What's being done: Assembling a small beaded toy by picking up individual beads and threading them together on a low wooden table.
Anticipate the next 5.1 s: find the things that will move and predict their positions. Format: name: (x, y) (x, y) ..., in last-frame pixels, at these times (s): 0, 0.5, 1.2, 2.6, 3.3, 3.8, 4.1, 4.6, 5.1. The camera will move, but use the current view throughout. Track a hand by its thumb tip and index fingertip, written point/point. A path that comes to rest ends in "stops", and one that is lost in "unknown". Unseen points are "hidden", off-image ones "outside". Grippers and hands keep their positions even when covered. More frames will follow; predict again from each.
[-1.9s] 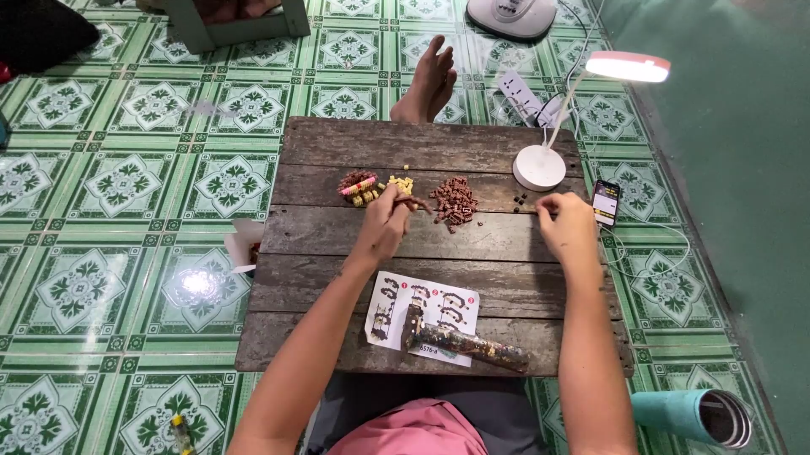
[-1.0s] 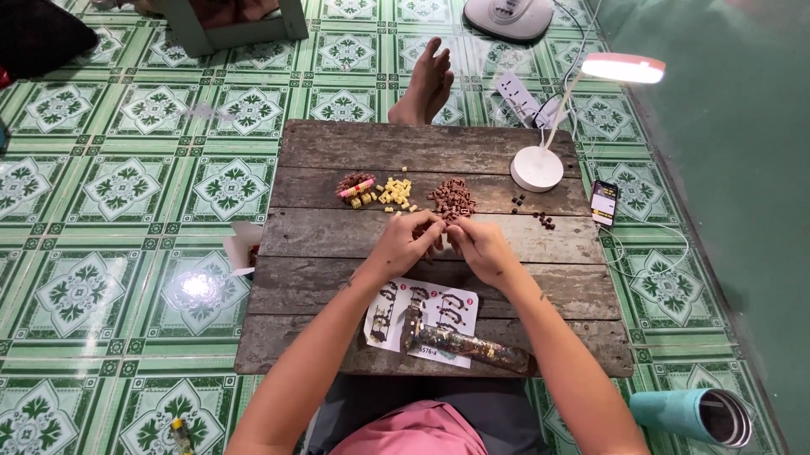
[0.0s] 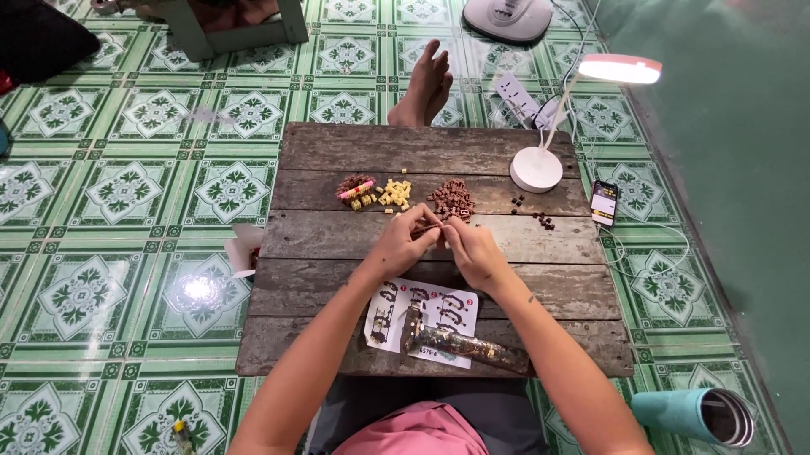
right hand: (443, 227)/(440, 237) (465, 215)/(458, 246) (448, 230)/(449, 247) (488, 209)/(471, 221) (463, 225)/(467, 243) (453, 221)/(460, 247) (447, 221)/(457, 248) (482, 208)/(473, 230) (448, 228)/(460, 249)

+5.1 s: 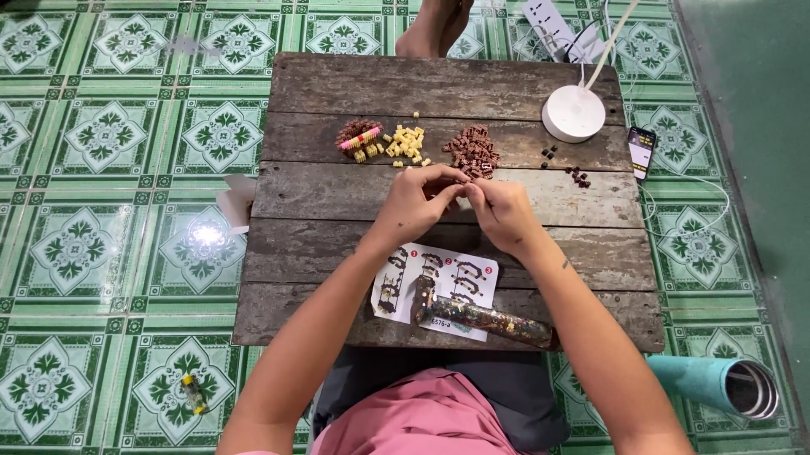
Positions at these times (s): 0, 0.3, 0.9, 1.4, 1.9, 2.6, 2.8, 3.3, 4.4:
left hand: (459, 183)/(469, 177) (459, 179)/(468, 170) (467, 192)/(476, 181) (456, 184)/(466, 171) (466, 185)/(475, 177) (461, 180)/(469, 177) (463, 177)/(465, 178) (455, 183)/(463, 181) (465, 163)/(470, 155)
right hand: (465, 183)/(478, 208) (468, 191)/(471, 221) (464, 178)/(474, 202) (510, 170)/(506, 189) (470, 176)/(479, 205) (513, 173)/(505, 189) (489, 161)/(483, 198) (456, 196)/(471, 217) (515, 164)/(524, 191)

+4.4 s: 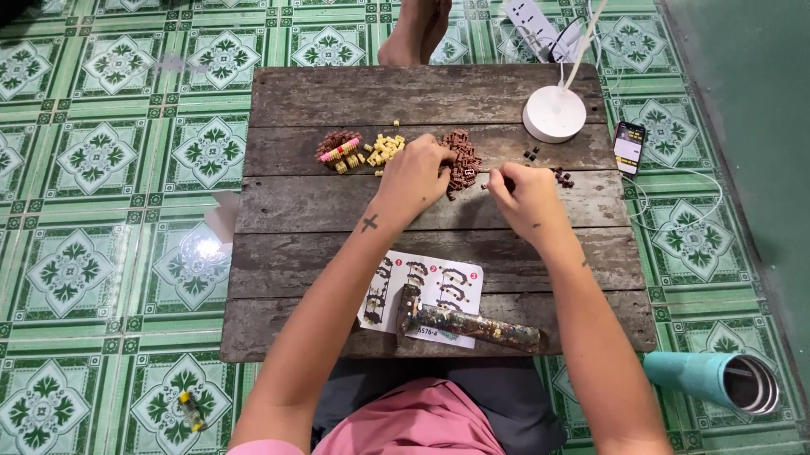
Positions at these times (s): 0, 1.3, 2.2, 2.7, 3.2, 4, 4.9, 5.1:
pink, yellow and brown bead section: (338, 149) (338, 149) (338, 149) (338, 149) (338, 149) (340, 150) (399, 170) (414, 182)
yellow and brown bead section: (347, 162) (347, 162) (347, 162) (347, 162) (347, 162) (347, 162) (400, 187) (419, 200)
left hand: (447, 169)/(452, 162) (446, 156)/(445, 161) (421, 144)/(422, 141) (418, 143)/(420, 141) (452, 168)/(450, 164) (329, 136)/(332, 129) (397, 175)/(399, 159) (418, 176)/(428, 155)
right hand: (496, 168)/(507, 194) (516, 242)/(512, 230) (455, 153)/(459, 151) (456, 153)/(448, 142) (498, 161)/(493, 159) (547, 165)/(544, 156) (443, 197)/(434, 166) (439, 197)/(425, 176)

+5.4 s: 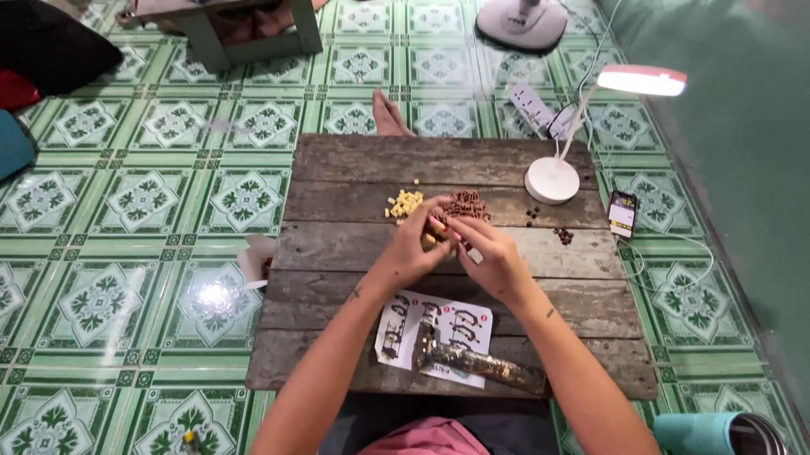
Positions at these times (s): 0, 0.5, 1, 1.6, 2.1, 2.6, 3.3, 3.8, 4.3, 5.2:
pink, yellow and brown bead section: (439, 225) (441, 235) (461, 213) (451, 223) (453, 236) (456, 237) (467, 228) (463, 232) (460, 229) (453, 241)
yellow and brown bead section: (432, 238) (428, 243) (382, 206) (363, 205) stops
left hand: (455, 247)/(456, 200) (444, 251)/(458, 209) (396, 213)/(394, 202) (421, 214)/(424, 203) (448, 237)/(453, 221) (447, 235)/(455, 223) (451, 242)/(456, 222) (446, 235)/(447, 222) (446, 227)/(448, 207) (446, 232)/(454, 222)
right hand: (453, 243)/(444, 221) (454, 247)/(440, 231) (473, 230)/(465, 215) (463, 233)/(457, 222) (453, 235)/(449, 229) (460, 232)/(454, 233) (465, 230)/(467, 221) (455, 238)/(457, 238) (458, 238)/(456, 233) (454, 240)/(450, 240)

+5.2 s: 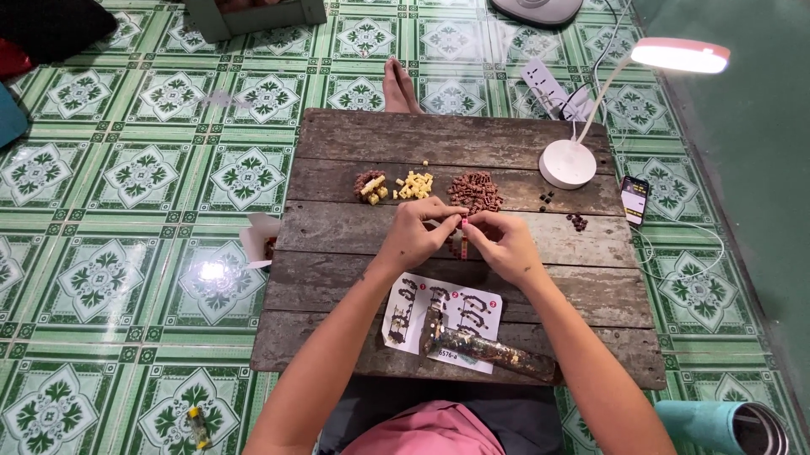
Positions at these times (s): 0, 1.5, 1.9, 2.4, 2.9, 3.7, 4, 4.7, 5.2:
pink, yellow and brown bead section: (463, 226) (460, 214) (450, 209) (451, 202) (459, 213) stops
left hand: (457, 216)/(465, 206) (463, 219)/(455, 209) (446, 201)/(447, 195) (450, 203)/(452, 197) (456, 208)/(456, 204) (457, 209)/(458, 206) (455, 211)/(450, 208) (454, 212)/(451, 198) (457, 208)/(456, 203)
right hand: (464, 225)/(460, 225) (474, 213)/(470, 208) (453, 217)/(453, 214) (463, 208)/(461, 195) (459, 218)/(462, 214) (464, 215)/(467, 232) (477, 220)/(469, 227) (459, 216)/(457, 227) (475, 207)/(475, 225)

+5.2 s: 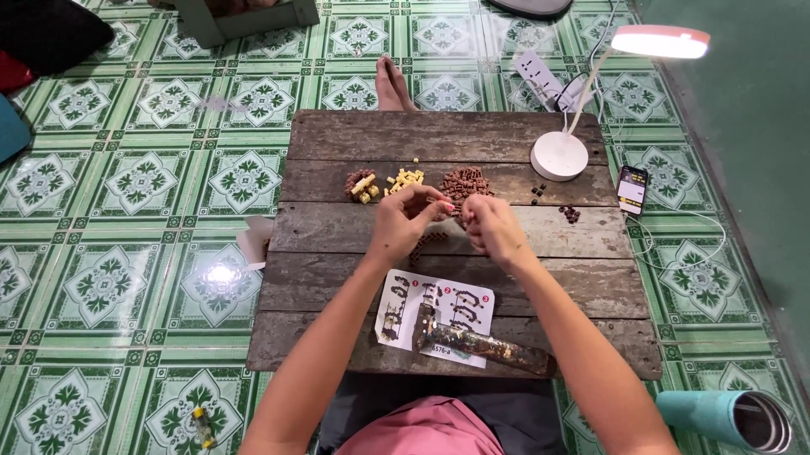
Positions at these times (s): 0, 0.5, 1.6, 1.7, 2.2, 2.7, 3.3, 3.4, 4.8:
pink, yellow and brown bead section: (447, 206) (433, 200) (428, 189) (428, 191) (431, 196) (439, 196) (440, 200) (434, 197) hidden
left hand: (447, 204)/(446, 199) (433, 199)/(433, 199) (420, 187)/(425, 187) (422, 188)/(426, 185) (431, 193)/(431, 191) (431, 192)/(433, 187) (433, 196)/(435, 191) (431, 193)/(433, 188) (423, 199)/(424, 199)
right hand: (467, 202)/(467, 219) (479, 176)/(490, 187) (491, 147)/(500, 148) (495, 146)/(500, 148) (445, 207)/(443, 213) (448, 199)/(447, 196) (443, 207)/(443, 202) (442, 215)/(445, 207) (448, 238)/(448, 227)

